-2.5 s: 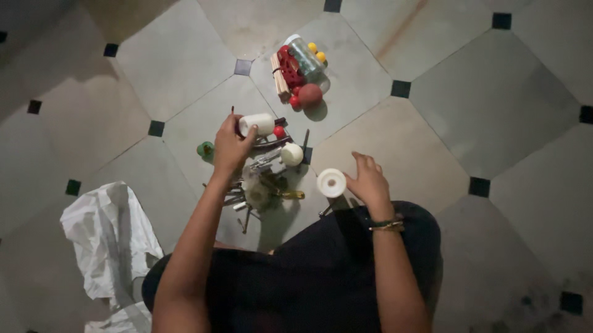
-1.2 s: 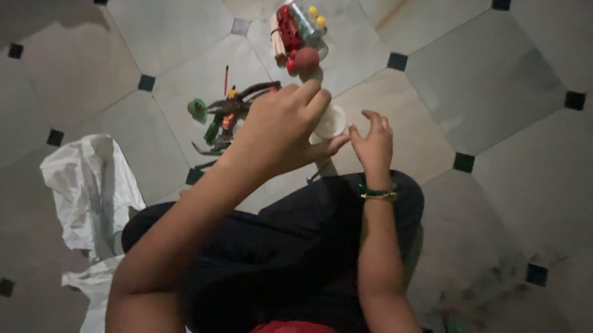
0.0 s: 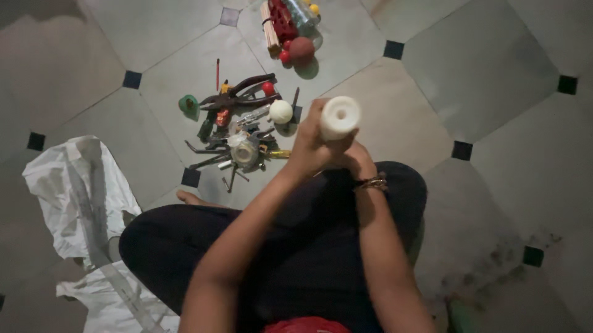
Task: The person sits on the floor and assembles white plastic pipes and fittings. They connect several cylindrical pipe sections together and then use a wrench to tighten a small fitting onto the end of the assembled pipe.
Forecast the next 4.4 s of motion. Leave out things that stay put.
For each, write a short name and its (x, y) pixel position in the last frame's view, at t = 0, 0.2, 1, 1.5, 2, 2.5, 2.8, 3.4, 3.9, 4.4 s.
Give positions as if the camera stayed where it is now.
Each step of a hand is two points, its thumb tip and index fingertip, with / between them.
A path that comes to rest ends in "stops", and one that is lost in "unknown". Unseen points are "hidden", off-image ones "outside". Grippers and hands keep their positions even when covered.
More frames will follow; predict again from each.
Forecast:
white plastic cylinder section: (340, 117) (350, 115) (343, 117) (355, 146) (376, 177) (376, 119) (374, 191) (376, 117) (346, 148) (369, 155)
left hand: (357, 134)/(342, 105) (357, 138)/(345, 105) (347, 143)/(347, 121) (306, 150)/(305, 116) (301, 131)/(302, 110) (323, 167)/(325, 137) (322, 168)/(329, 145) stops
right hand: (325, 148)/(324, 130) (326, 150)/(324, 130) (324, 134)/(343, 82) (334, 138)/(342, 136) (358, 171)/(365, 157) (357, 106)/(362, 103) (359, 190)/(370, 169) (356, 105)/(360, 105) (331, 136)/(337, 130) (354, 143)/(357, 134)

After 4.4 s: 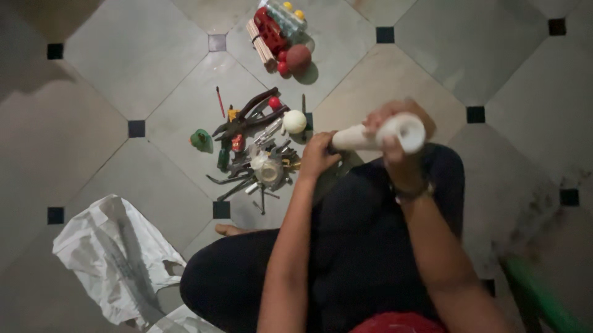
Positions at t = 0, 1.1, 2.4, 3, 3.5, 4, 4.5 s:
white plastic cylinder section: (401, 133) (363, 123) (383, 69) (367, 100) (362, 96) (348, 90) (358, 85)
white plastic cylinder section: hidden hidden (375, 92) (363, 122) (353, 123) stops
left hand: (339, 156)/(338, 134) (342, 153)/(335, 133) (346, 146)/(343, 134) (346, 145)/(346, 130) (347, 151)/(342, 133) (346, 150)/(339, 131) (338, 149)/(336, 127)
right hand: (385, 126)/(383, 116) (318, 133)/(328, 127) (371, 107)/(369, 93) (356, 136)/(350, 120) (349, 115)/(355, 101) (338, 108)/(339, 83) (349, 103)/(355, 81)

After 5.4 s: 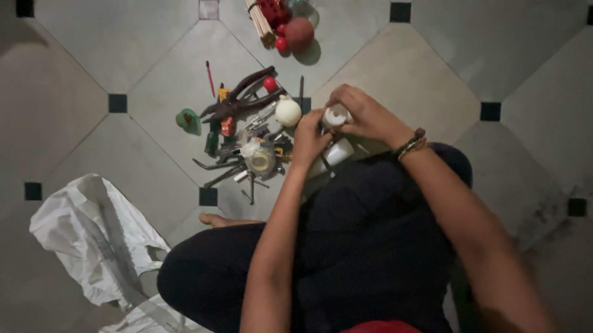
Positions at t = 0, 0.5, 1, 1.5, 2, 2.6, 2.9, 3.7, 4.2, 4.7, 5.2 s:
white plastic cylinder section: (354, 115) (356, 117) (371, 68) (342, 106) (332, 99) (318, 103) (318, 103) hidden hidden hidden hidden
white plastic cylinder section: (338, 153) (338, 153) (338, 153) (343, 153) (342, 150) (329, 160) (329, 131) (334, 98) (337, 98) (336, 90) (336, 90)
white plastic cylinder section: (317, 167) (317, 167) (317, 167) hidden hidden hidden hidden hidden (318, 159) (293, 134) (335, 169)
left hand: (331, 133)/(325, 109) (330, 137)/(325, 110) (330, 132)/(311, 107) (339, 161)/(327, 140) (338, 162)/(335, 137) (329, 170)/(327, 136) (359, 132)/(330, 82) (316, 160)/(319, 140) (318, 155)/(306, 129) (283, 133)/(284, 116) (318, 192)/(317, 166)
right hand: (335, 127)/(331, 103) (361, 133)/(357, 87) (365, 88)/(378, 60) (342, 122)/(331, 89) (327, 119)/(315, 88) (357, 97)/(372, 57) (361, 148)/(343, 107) (323, 111)/(343, 77) (322, 116)/(343, 83) (346, 132)/(354, 118) (328, 169)/(344, 145)

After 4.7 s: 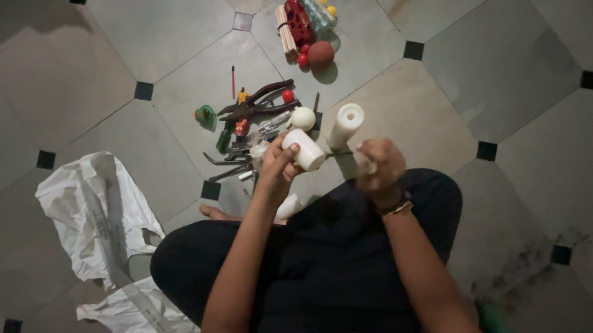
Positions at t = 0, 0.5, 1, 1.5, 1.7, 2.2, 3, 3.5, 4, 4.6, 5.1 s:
white plastic cylinder section: (303, 150) (336, 186) (357, 111) (363, 116) (363, 109) (363, 109) (363, 109) (371, 101) hidden hidden hidden
white plastic cylinder section: (288, 206) (288, 206) (301, 208) (313, 210) (318, 211) (360, 184) (362, 80) (377, 79) (379, 109) (407, 98) (392, 97)
left hand: (294, 147)/(298, 133) (316, 207)/(320, 183) (308, 198)/(309, 194) (303, 206)/(311, 193) (315, 223)/(325, 200) (330, 187)/(319, 163) (344, 150)/(323, 107) (353, 139)/(347, 109) (354, 141)/(344, 115) (343, 152)/(343, 126) (336, 147)/(335, 128)
right hand: (352, 157)/(362, 146) (329, 187)/(348, 168) (346, 125)/(373, 95) (347, 136)/(376, 109) (357, 145)/(394, 112) (346, 198)/(375, 159) (359, 112)/(377, 61) (353, 113)/(362, 84) (343, 129)/(351, 100) (350, 140)/(356, 113) (340, 152)/(340, 124)

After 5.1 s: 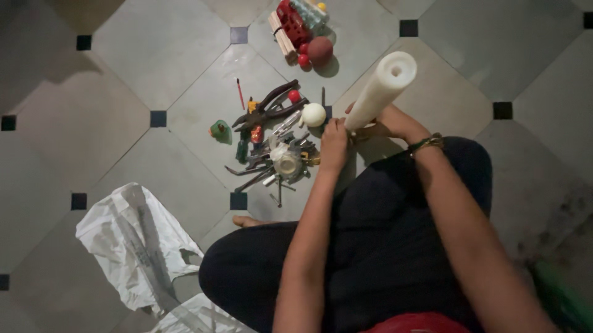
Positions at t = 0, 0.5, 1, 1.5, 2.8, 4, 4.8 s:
white plastic cylinder section: (396, 71) (400, 62) (419, 35) (439, 28) (379, 22) (379, 22) hidden
white ball: (313, 115) (313, 115) (313, 115) (313, 115) (417, 37) (413, 39) (413, 39)
long thin metal file: (323, 97) (323, 97) (323, 97) (323, 97) (322, 108) (333, 100) (323, 112)
left hand: (348, 135)/(344, 117) (352, 142)/(340, 116) (349, 147)/(340, 128) (345, 138)/(342, 127) (328, 124)/(309, 93) (272, 102)/(266, 87) (340, 136)/(330, 120)
right hand: (356, 137)/(350, 111) (355, 133)/(348, 117) (354, 123)/(356, 102) (366, 119)/(370, 100) (394, 65)/(440, 9) (441, 54)/outside (392, 186)/(387, 164)

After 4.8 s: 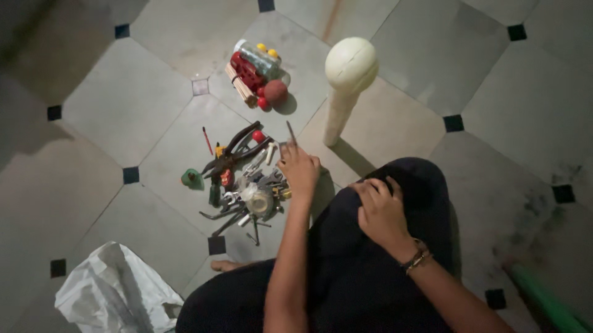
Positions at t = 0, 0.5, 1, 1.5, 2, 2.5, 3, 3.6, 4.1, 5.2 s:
clear tape roll: (258, 202) (258, 202) (258, 202) (258, 202) (258, 202) (258, 202) hidden hidden hidden (212, 210)
long metal bolt: (303, 172) (303, 172) (303, 172) (303, 172) (303, 172) (303, 172) (303, 172) (298, 170) (295, 165) (260, 176)
left hand: (313, 157)/(300, 142) (330, 145)/(323, 127) (336, 144)/(328, 125) (342, 140)/(335, 120) (353, 131)/(347, 110) (358, 128)/(345, 104) (293, 175)/(277, 155) (265, 189)/(261, 166) (252, 189)/(254, 182) (215, 212)/(214, 199)
right hand: (363, 204)/(355, 183) (364, 202)/(355, 182) (358, 207)/(351, 180) (352, 207)/(348, 177) (336, 214)/(332, 186) (335, 211)/(331, 188) (362, 185)/(357, 166) (323, 160)/(319, 149) (318, 158)/(315, 153) (290, 172)/(285, 168)

